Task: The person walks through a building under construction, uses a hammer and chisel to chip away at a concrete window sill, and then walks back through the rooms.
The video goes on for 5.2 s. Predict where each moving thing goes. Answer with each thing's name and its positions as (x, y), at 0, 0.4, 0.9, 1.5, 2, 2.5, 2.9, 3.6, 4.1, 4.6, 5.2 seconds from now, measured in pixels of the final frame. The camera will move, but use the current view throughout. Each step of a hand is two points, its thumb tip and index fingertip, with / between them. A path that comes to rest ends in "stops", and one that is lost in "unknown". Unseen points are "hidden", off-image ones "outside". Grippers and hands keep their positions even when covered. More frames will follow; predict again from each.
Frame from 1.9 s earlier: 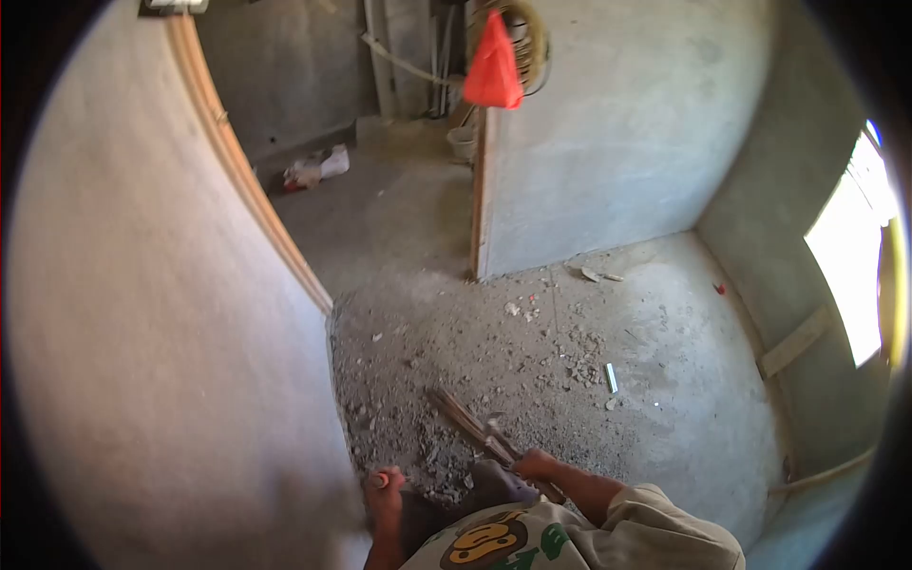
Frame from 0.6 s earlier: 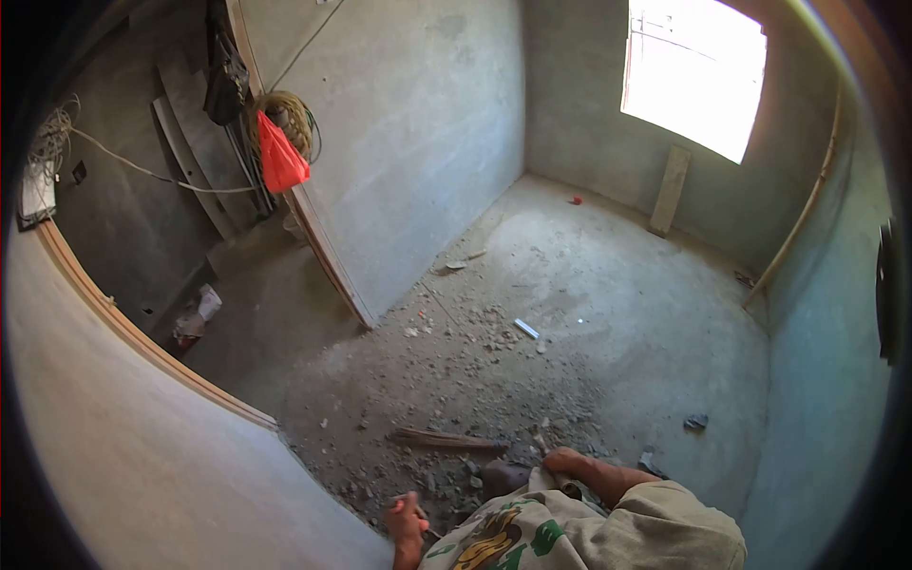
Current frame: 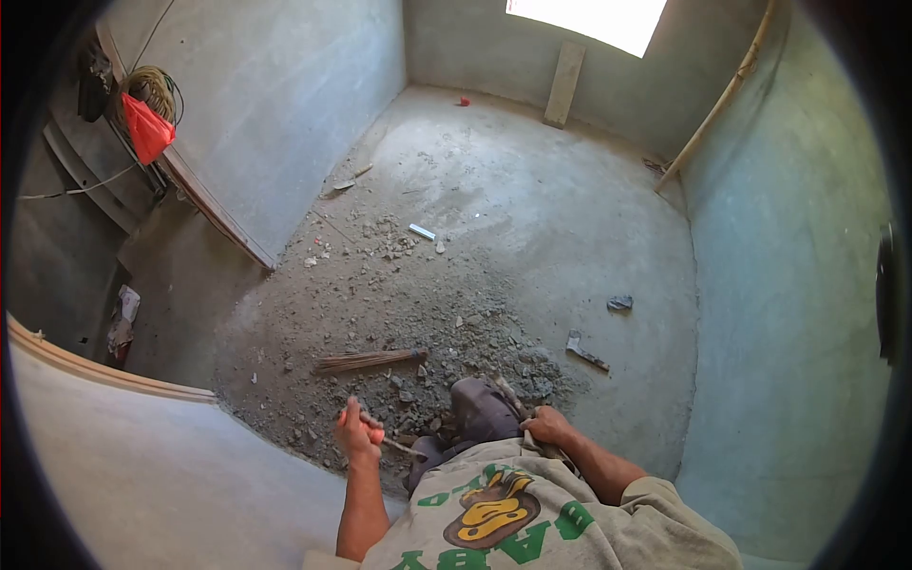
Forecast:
claw hammer with wooden handle: (529, 415) (572, 393) (647, 350) (658, 269) (666, 187) (628, 138) (595, 118) (547, 150) (513, 161) (403, 213) (242, 258)
chisel with orange handle: (385, 440) (438, 447) (630, 353) (657, 251) (668, 183) (628, 142) (601, 129) (554, 156) (517, 164) (406, 207) (239, 266)
left hand: (351, 398)/(358, 411) (393, 419)/(407, 429) (613, 317)/(614, 329) (667, 251)/(658, 245) (683, 181)/(677, 170) (626, 137)/(615, 146) (594, 124)/(597, 127) (543, 154)/(556, 153) (502, 166)/(499, 161) (400, 209)/(402, 206) (236, 257)/(240, 259)
right hand: (523, 427)/(535, 425) (576, 407)/(577, 407) (649, 359)/(647, 366) (652, 277)/(644, 283) (667, 187)/(660, 187) (631, 142)/(630, 146) (618, 129)/(609, 126) (564, 144)/(560, 153) (520, 131)/(507, 147) (379, 162)/(379, 161) (238, 250)/(250, 260)

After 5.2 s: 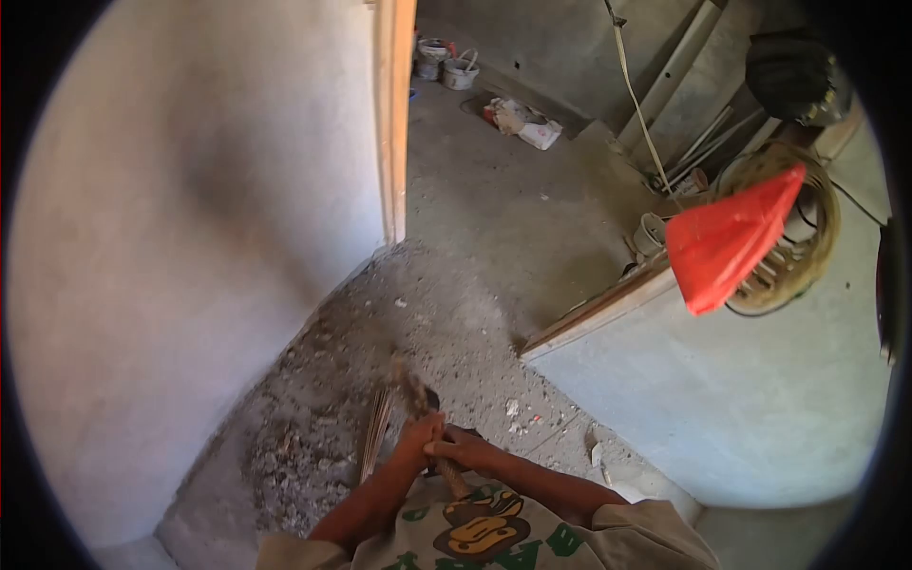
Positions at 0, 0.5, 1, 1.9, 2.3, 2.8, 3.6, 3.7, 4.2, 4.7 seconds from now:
claw hammer with wooden handle: (432, 432) (455, 330) (453, 251) (563, 238) (531, 207) (471, 127) (546, 190) (544, 208) (547, 232) (588, 196)
chisel with orange handle: (426, 420) (449, 330) (448, 265) (421, 147) (414, 134) (415, 136) (472, 131) (477, 133) (513, 130) (529, 137)
left hand: (441, 418)/(440, 421) (465, 332)/(464, 337) (467, 271)/(466, 275) (433, 145)/(424, 152) (425, 130)/(416, 139) (422, 135)/(416, 141) (476, 135)/(470, 137) (480, 136)/(474, 138) (514, 132)/(509, 133) (530, 140)/(527, 141)
right hand: (431, 442)/(431, 439) (459, 345)/(459, 352) (462, 253)/(457, 260) (562, 243)/(566, 244) (537, 211)/(541, 214) (474, 127)/(475, 129) (538, 184)/(536, 194) (534, 204)/(533, 210) (537, 227)/(536, 232) (583, 194)/(581, 197)

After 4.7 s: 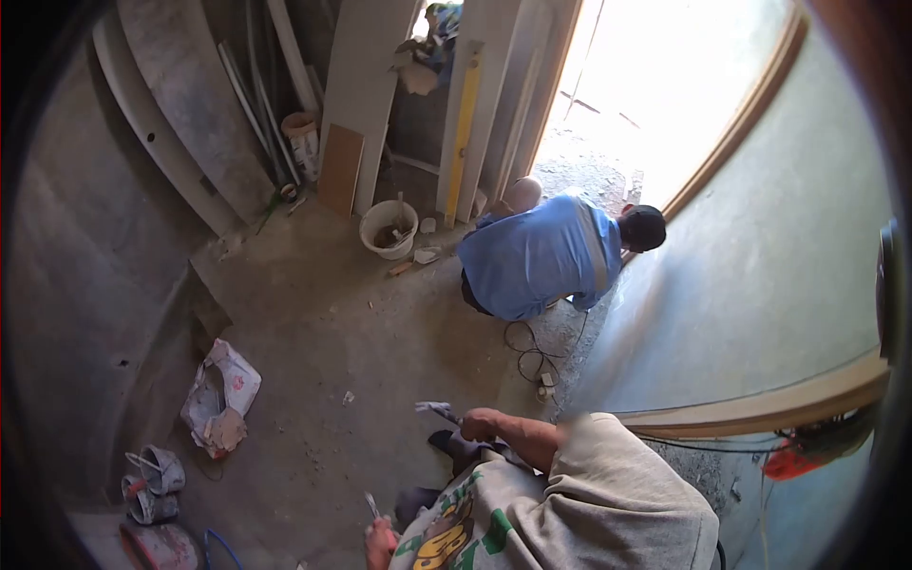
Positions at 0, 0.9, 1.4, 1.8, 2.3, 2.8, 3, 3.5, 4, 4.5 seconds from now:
claw hammer with wooden handle: (465, 425) (420, 301) (282, 279) (267, 330) (346, 472) (445, 565) outside outside outside (776, 481)
chisel with orange handle: (378, 519) (261, 393) (324, 441) (373, 429) (455, 491) (494, 525) (518, 515) (592, 531) (700, 516) (770, 443)
left hand: (386, 520)/(384, 518) (270, 391)/(272, 394) (339, 423)/(330, 423) (369, 410)/(376, 411) (439, 486)/(441, 477) (478, 530)/(475, 517) (508, 522)/(501, 514) (589, 537)/(583, 532) (696, 526)/(690, 524) (768, 453)/(765, 447)
right hand: (469, 437)/(471, 438) (428, 324)/(432, 322) (299, 275)/(300, 273) (272, 319)/(273, 323) (345, 462)/(342, 453) (432, 557)/(424, 551) outside/(440, 568) outside outside (775, 480)/(771, 487)

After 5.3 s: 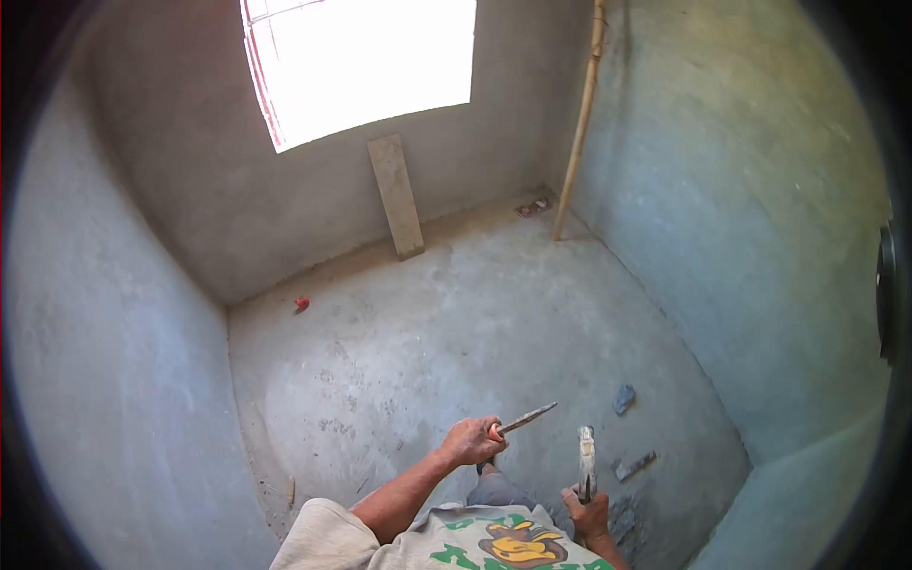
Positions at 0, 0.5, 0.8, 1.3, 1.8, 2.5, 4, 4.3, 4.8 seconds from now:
claw hammer with wooden handle: (586, 484) (497, 260) (483, 214) (463, 133) (438, 98) stops
chisel with orange handle: (510, 426) (402, 325) (411, 209) (424, 131) (406, 102) (403, 110) stops
left hand: (500, 444)/(491, 440) (415, 331)/(406, 338) (422, 209)/(413, 219) (431, 129)/(424, 136) (412, 102)/(407, 105) (409, 109)/(403, 110) stops
right hand: (563, 494)/(570, 498) (483, 263)/(492, 268) (473, 213)/(480, 217) (453, 133)/(460, 138) (430, 100)/(436, 103) (432, 105)/(437, 107) (433, 103)/(433, 107) (433, 103)/(432, 106) (434, 101)/(426, 103)

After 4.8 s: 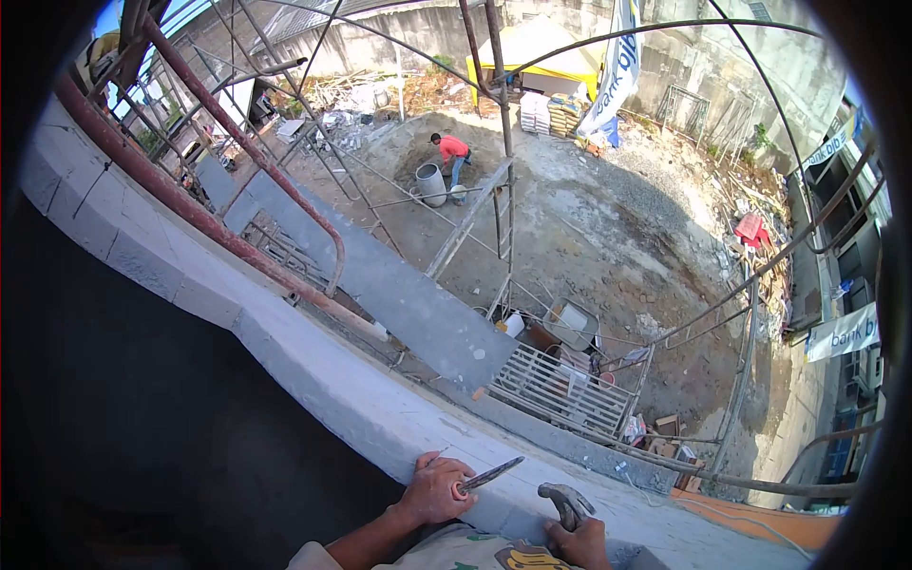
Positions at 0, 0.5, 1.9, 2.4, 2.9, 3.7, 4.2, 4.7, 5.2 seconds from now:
right hand: (558, 531)/(553, 505) (550, 528)/(554, 512) (555, 530)/(553, 504) (550, 528)/(554, 518) (551, 529)/(554, 510) (557, 529)/(555, 501) (554, 528)/(554, 499) (550, 524)/(558, 530) (553, 524)/(557, 527)

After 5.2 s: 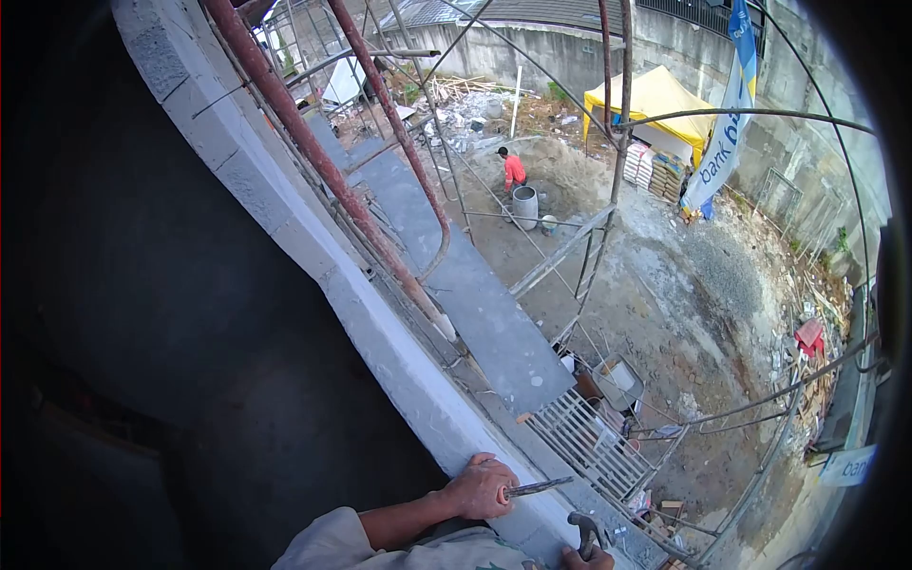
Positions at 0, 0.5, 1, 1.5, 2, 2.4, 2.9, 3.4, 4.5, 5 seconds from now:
claw hammer with wooden handle: (587, 543) (586, 544) (586, 544) (586, 548) (585, 551) (581, 545) (656, 550) outside outside outside
chisel with orange handle: (523, 490) (522, 491) (523, 490) (522, 488) (515, 485) (519, 479) (562, 504) (503, 481) (512, 497) (479, 471)
left hand: (509, 502)/(508, 493) (508, 504)/(509, 492) (506, 502)/(507, 492) (511, 508)/(508, 494) (505, 511)/(501, 495) (511, 502)/(513, 482) (572, 508)/(569, 494) (533, 503)/(518, 498) (529, 515)/(513, 508) (493, 482)/(479, 477)
right hand: (571, 550)/(572, 555) (571, 555)/(581, 528) (569, 551)/(574, 547) (566, 549)/(566, 564) (570, 549)/(570, 559) (567, 551)/(570, 554) (641, 536)/(638, 543) outside outside (523, 565)/(531, 569)

